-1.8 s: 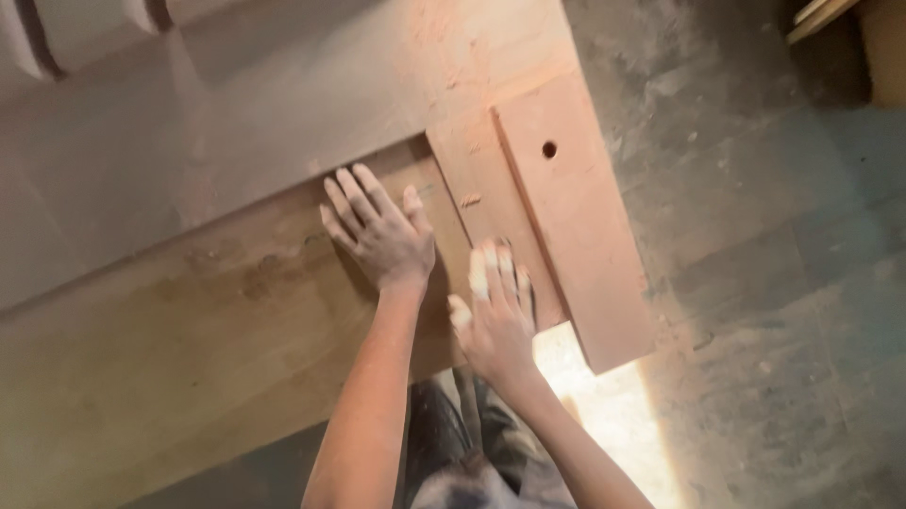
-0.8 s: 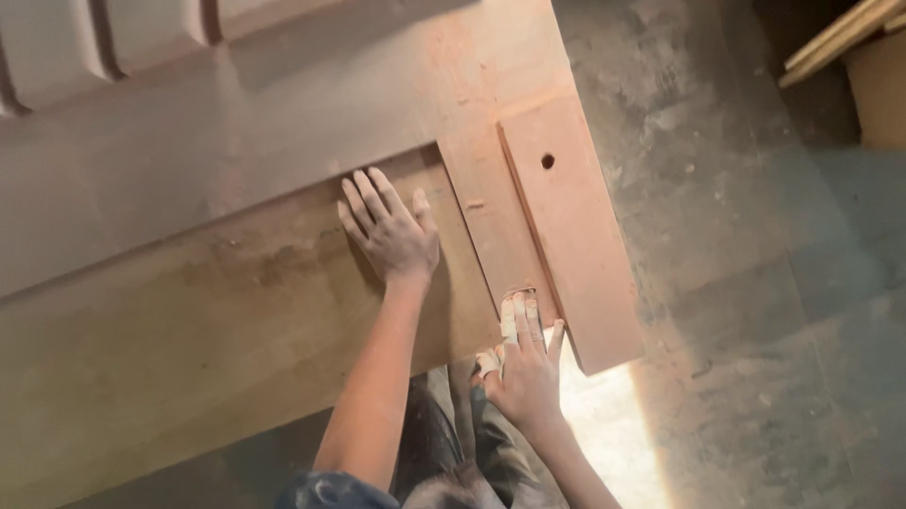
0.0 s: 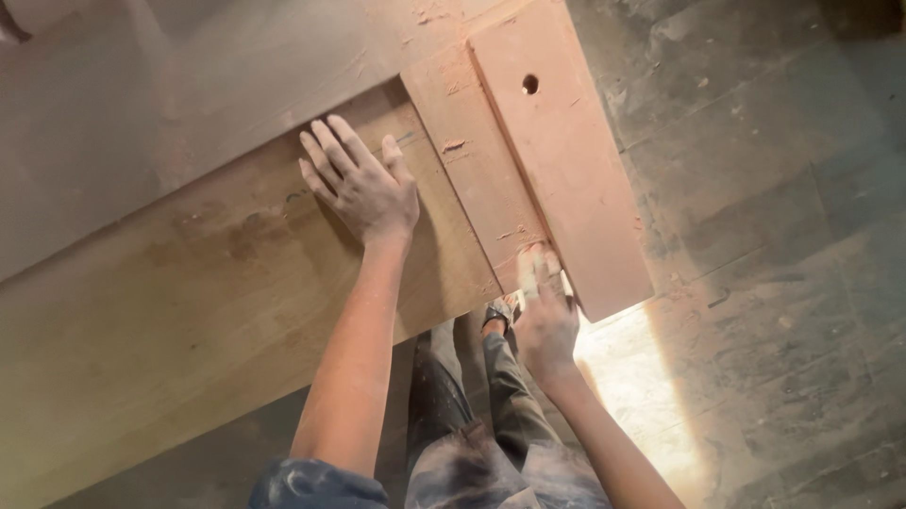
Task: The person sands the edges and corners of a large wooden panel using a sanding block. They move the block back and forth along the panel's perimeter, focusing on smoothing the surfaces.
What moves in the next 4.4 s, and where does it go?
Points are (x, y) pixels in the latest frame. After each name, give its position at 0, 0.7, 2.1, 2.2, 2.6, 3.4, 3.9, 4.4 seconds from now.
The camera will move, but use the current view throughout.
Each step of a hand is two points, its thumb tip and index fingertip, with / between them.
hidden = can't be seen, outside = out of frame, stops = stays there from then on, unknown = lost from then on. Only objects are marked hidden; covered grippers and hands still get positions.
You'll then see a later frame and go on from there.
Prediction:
small brown sanding block: (538, 263) (520, 280) (512, 291) (497, 259) (503, 249) (530, 273) (528, 254) (530, 248)
left hand: (389, 139)/(328, 119) (377, 142)/(317, 125) (387, 135)/(338, 122) (389, 135)/(345, 125) (385, 145)/(353, 139) (379, 142)/(333, 128) (356, 157)/(297, 145) (383, 118)/(300, 84)
right hand: (516, 313)/(524, 264) (517, 318)/(506, 272) (511, 308)/(487, 262) (510, 309)/(481, 260) (513, 312)/(497, 273) (523, 315)/(511, 262) (520, 319)/(527, 261) (589, 332)/(562, 302)

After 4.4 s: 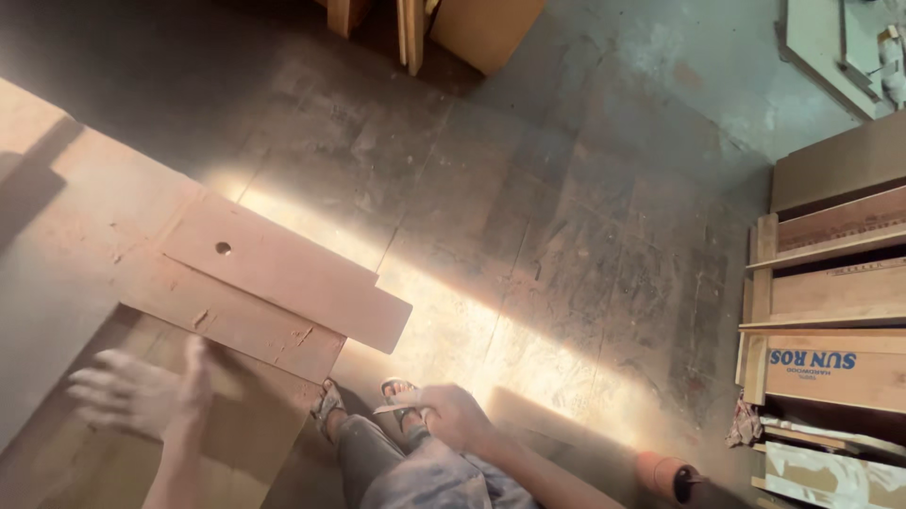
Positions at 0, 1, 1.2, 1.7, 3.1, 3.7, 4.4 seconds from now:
small brown sanding block: (372, 371) (364, 360) (351, 351) (374, 357) (373, 340) (345, 346) (342, 361)
left hand: (199, 340)/(118, 350) (399, 390)/(365, 352) (393, 378)/(352, 351) (405, 367)/(372, 340) (403, 357)/(368, 334) (392, 363)/(353, 341) (397, 361)/(360, 347)
right hand: (434, 411)/(404, 399) (387, 303)/(389, 272) (384, 307)/(386, 273) (391, 307)/(398, 274) (387, 295)/(396, 261) stops

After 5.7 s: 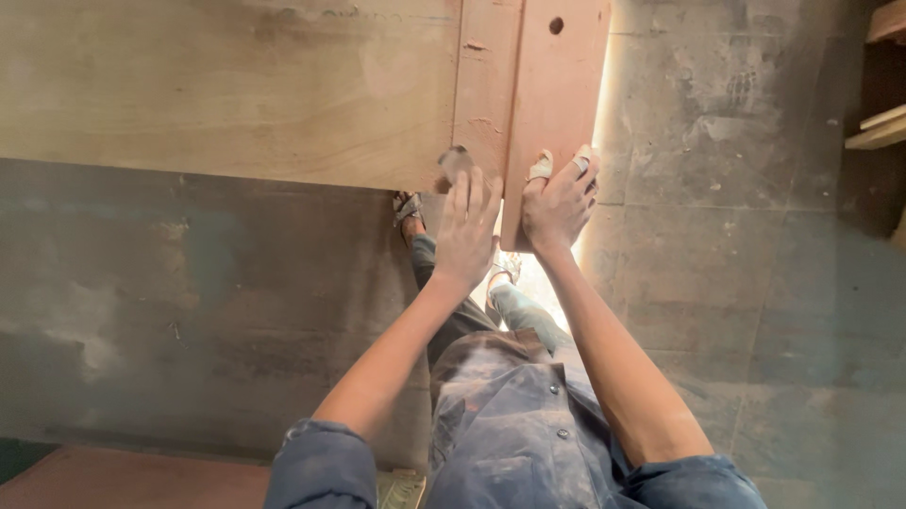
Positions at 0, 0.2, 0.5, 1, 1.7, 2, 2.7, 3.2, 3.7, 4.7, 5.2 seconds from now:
small brown sanding block: (456, 165) (461, 170) (459, 164) (466, 168) (461, 172) (448, 180) (423, 196) (434, 188) (488, 191) (508, 79) (519, 14)
left hand: (494, 231)/(493, 180) (480, 241)/(494, 198) (488, 221)/(486, 182) (488, 234)/(488, 182) (484, 234)/(491, 179) (485, 236)/(493, 184) (462, 212)/(446, 166) (439, 211)/(453, 177) (485, 218)/(498, 172) (510, 221)/(515, 148) (520, 86)/(527, 31)
right hand: (545, 157)/(589, 148) (546, 158)/(589, 148) (549, 157)/(592, 148) (546, 159)/(589, 149) (549, 161)/(590, 153) (550, 162)/(591, 153) (557, 162)/(599, 153) (555, 163)/(598, 154) (553, 164)/(597, 154) (563, 160)/(606, 151) (563, 163)/(606, 152)

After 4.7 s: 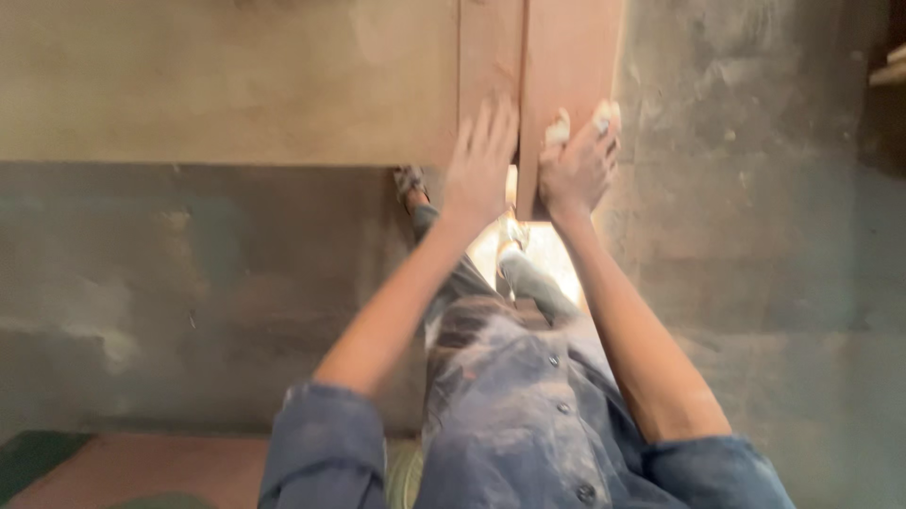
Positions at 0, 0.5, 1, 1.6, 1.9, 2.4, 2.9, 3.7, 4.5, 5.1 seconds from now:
small brown sanding block: (493, 30) outside outside outside outside (474, 46) (470, 52) (507, 44) (507, 4) (553, 0)
left hand: (506, 189)/(507, 111) (508, 38)/outside outside outside (501, 42)/outside (482, 76)/(471, 27) (471, 85)/(470, 36) (512, 91)/(501, 26) (505, 39)/(499, 13) (552, 31)/outside
right hand: (560, 119)/(605, 105) (559, 123)/(605, 107) (569, 128)/(615, 110) (571, 128)/(615, 111) (569, 129)/(612, 113) (566, 130)/(611, 113) (565, 128)/(610, 113) (609, 31)/(636, 44) (630, 18)/(654, 36) (625, 31)/(647, 46)

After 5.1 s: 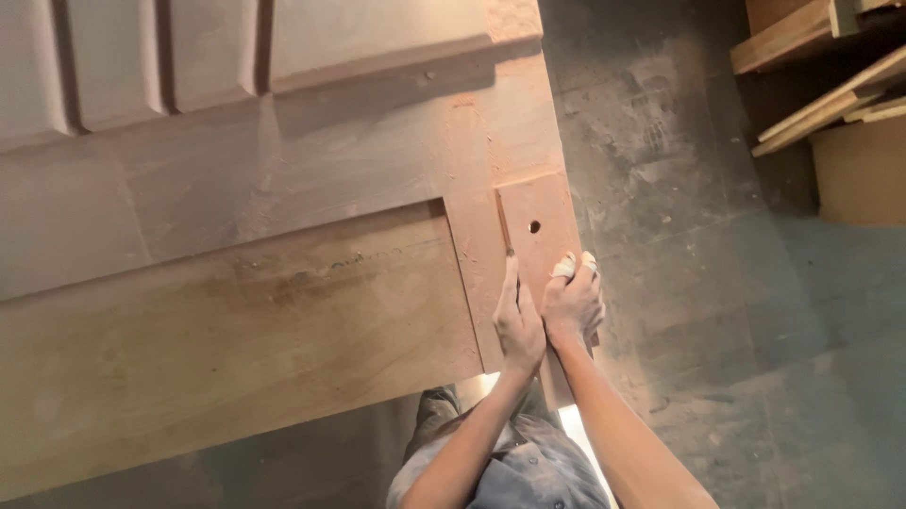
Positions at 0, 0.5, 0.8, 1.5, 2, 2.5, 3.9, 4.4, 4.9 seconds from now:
small brown sanding block: (511, 266) (511, 265) (511, 265) (498, 184) hidden hidden (536, 373) (520, 309) hidden
left hand: (519, 287)/(508, 258) (510, 240)/(498, 211) (510, 264)/(501, 235) (493, 208)/(480, 185) (507, 241)/(494, 218) (509, 276)/(493, 252) (560, 400)/(533, 375) (532, 339)/(517, 315) (504, 227)/(484, 209)

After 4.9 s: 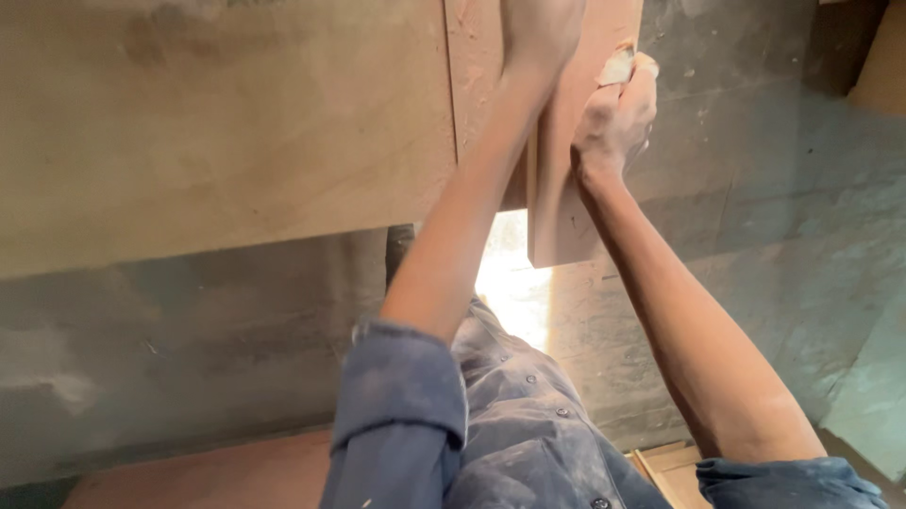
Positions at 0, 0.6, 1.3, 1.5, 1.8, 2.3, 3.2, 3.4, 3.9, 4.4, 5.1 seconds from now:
left hand: outside (597, 35)/outside (520, 88)/(505, 30) (516, 93)/(503, 34) (520, 83)/(506, 24) (520, 77)/(505, 17) (517, 74)/(498, 11) (519, 81)/(501, 22) (515, 86)/(497, 27) stops
right hand: (628, 56)/(623, 62) (663, 67)/(671, 42) (549, 90)/(610, 6) (556, 11)/outside (554, 17)/outside (571, 56)/outside (578, 126)/(642, 58) outside outside (625, 7)/outside (553, 252)/(590, 183)

